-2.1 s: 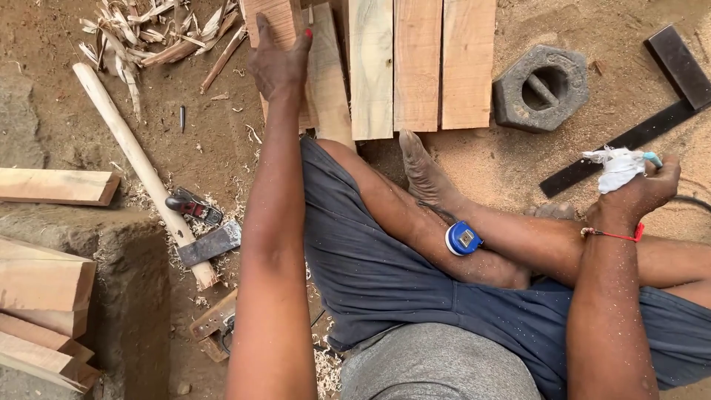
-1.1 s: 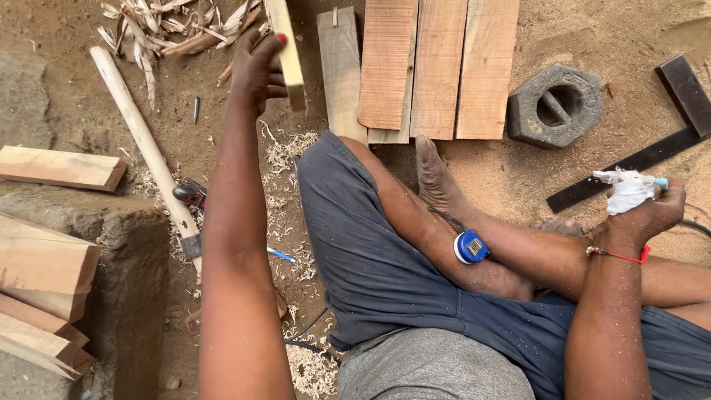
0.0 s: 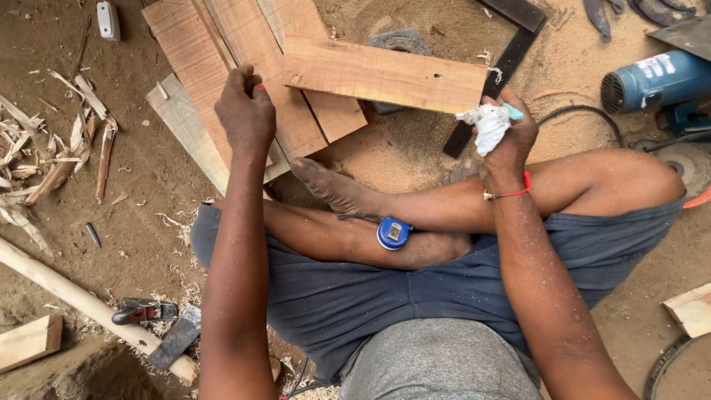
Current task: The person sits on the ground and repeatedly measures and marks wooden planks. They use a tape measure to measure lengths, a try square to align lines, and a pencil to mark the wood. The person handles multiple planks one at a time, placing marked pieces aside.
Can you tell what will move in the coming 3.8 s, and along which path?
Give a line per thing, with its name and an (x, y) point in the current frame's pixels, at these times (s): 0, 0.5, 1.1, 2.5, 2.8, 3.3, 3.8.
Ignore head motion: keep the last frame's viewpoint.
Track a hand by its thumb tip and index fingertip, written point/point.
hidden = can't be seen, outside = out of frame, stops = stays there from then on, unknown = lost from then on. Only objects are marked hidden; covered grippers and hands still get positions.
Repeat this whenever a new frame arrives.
reddish wooden plank: (200, 72) (200, 72) (200, 72) (200, 72) (130, 159) (95, 160) hidden
reddish plank with pale edge: (384, 76) (359, 52) (354, 72) stops
greyish wooden plank: (191, 136) (191, 136) (191, 136) (206, 133) (192, 141) (47, 226) (92, 230)
light blue marking pen: (502, 109) (520, 65) (542, 102) (546, 96) (535, 93) hidden hidden
left hand: (259, 89)/(251, 70) (249, 67)/(211, 30) (254, 114)/(226, 100) (227, 128)/(177, 138) (199, 138)/(154, 133) (45, 195)/outside unknown
right hand: (496, 105)/(504, 89) (508, 56)/(493, 37) (529, 82)/(518, 68) (519, 71)/(515, 64) (506, 73)/(507, 62) (495, 64)/(487, 55) (484, 66)/(490, 53)

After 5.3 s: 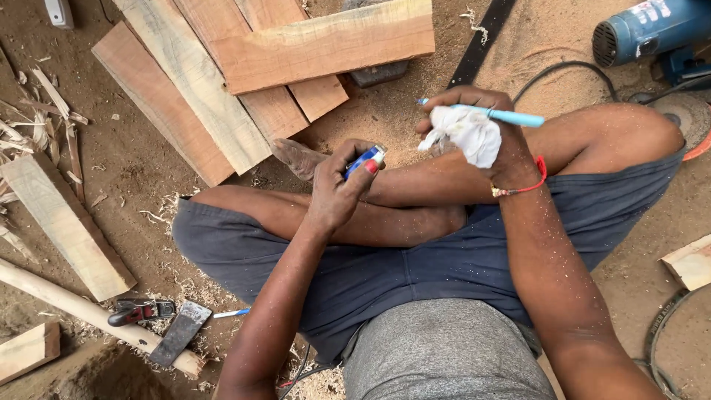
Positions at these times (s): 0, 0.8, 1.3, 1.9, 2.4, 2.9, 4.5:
blue tape measure: (363, 162) (274, 50) (284, 43) (284, 41) (287, 37) (288, 37) (420, 175)
light blue marking pen: (483, 112) outside (452, 42) outside outside (466, 2) (698, 39)
left hand: (379, 166)/(379, 160) (286, 35)/(276, 39) (295, 29)/(285, 30) (295, 26)/(283, 26) (298, 24)/(288, 23) (300, 25)/(290, 24) (466, 67)/(463, 54)
right hand: (445, 111)/(432, 103) outside (422, 27)/(427, 5) outside (435, 1)/outside (422, 13)/(425, 5) (677, 6)/(651, 4)

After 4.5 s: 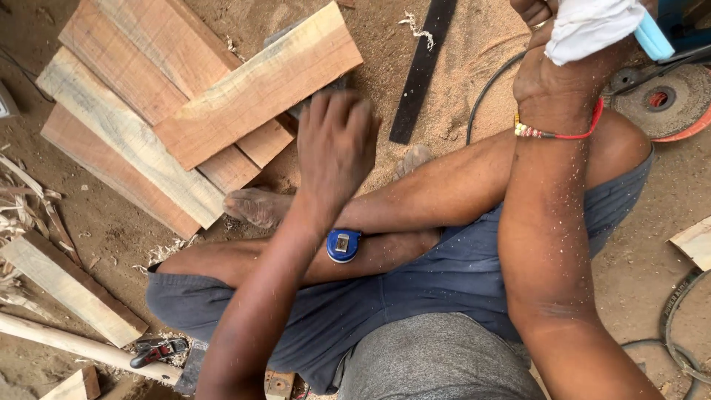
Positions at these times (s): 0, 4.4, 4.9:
light blue marking pen: (647, 33) (364, 82) (371, 61)
right hand: outside (337, 83)/(340, 83) (329, 73)/(335, 73)

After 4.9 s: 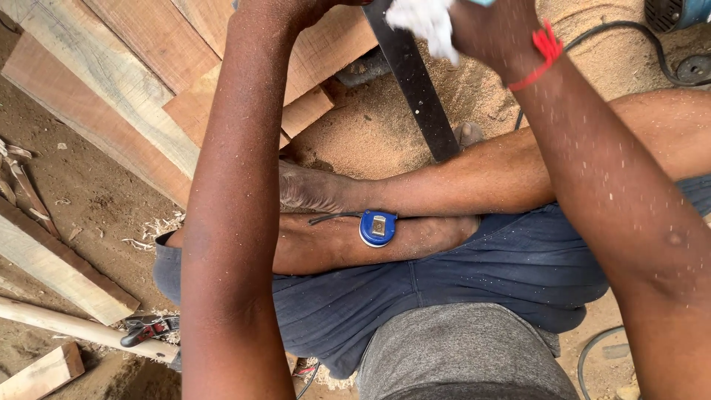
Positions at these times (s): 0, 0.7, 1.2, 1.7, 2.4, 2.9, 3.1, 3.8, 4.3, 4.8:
black try square: hidden (260, 48) (373, 40) (371, 47) (359, 54) (360, 53) (338, 77) (371, 40) (365, 4) (357, 10)
light blue marking pen: (480, 3) (589, 28) (496, 57) (497, 65) (400, 19) (378, 18) (370, 18) (509, 45) (496, 19) (527, 1)
right hand: (421, 15)/(423, 15) (549, 8)/(528, 19) (463, 35)/(449, 34) (464, 45)/(454, 42) outside (405, 3)/outside (379, 26)/(377, 21) (470, 34)/(467, 22) (473, 4)/outside outside

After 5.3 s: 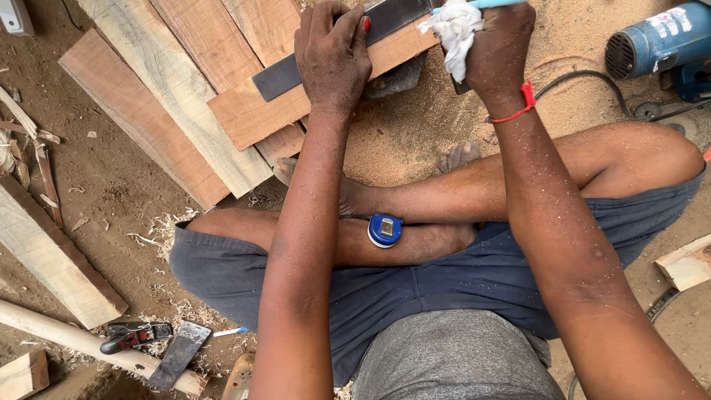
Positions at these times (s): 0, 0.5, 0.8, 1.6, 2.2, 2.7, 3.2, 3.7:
black try square: (384, 18) (390, 13) (398, 24) (417, 16) (415, 16) stops
light blue marking pen: (483, 4) outside (492, 31) (490, 107) (493, 104) (475, 1) (476, 3) (505, 10)
left hand: (367, 20)/(360, 15) (365, 20)/(362, 13) (369, 29)/(348, 4) (446, 37)/outside (441, 39)/outside (439, 33)/outside (439, 34)/outside (441, 37)/outside
right hand: (437, 2)/(439, 5) outside (475, 20)/(460, 20) (463, 83)/(454, 77) (478, 74)/(482, 60) outside (457, 8)/outside outside

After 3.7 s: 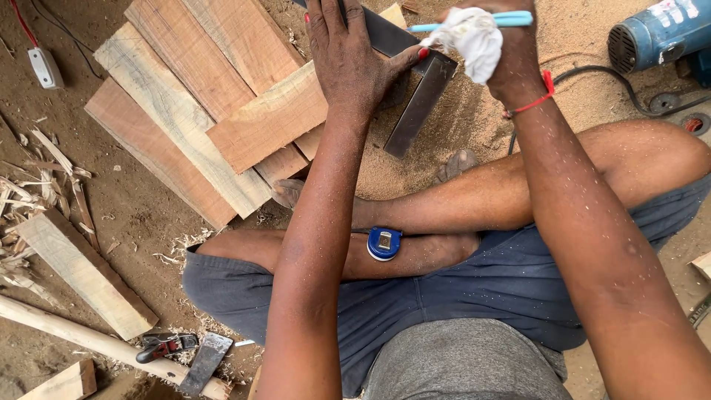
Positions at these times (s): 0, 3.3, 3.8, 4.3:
reddish plank with pale edge: (310, 94) (310, 94) (329, 78) (180, 143)
black try square: (386, 36) hidden outside (514, 34)
light blue marking pen: (475, 22) (496, 70) (578, 77) (554, 71)
right hand: (446, 14)/(447, 9) (465, 81)/(474, 45) (525, 68)/(532, 70) (507, 71)/(515, 69)

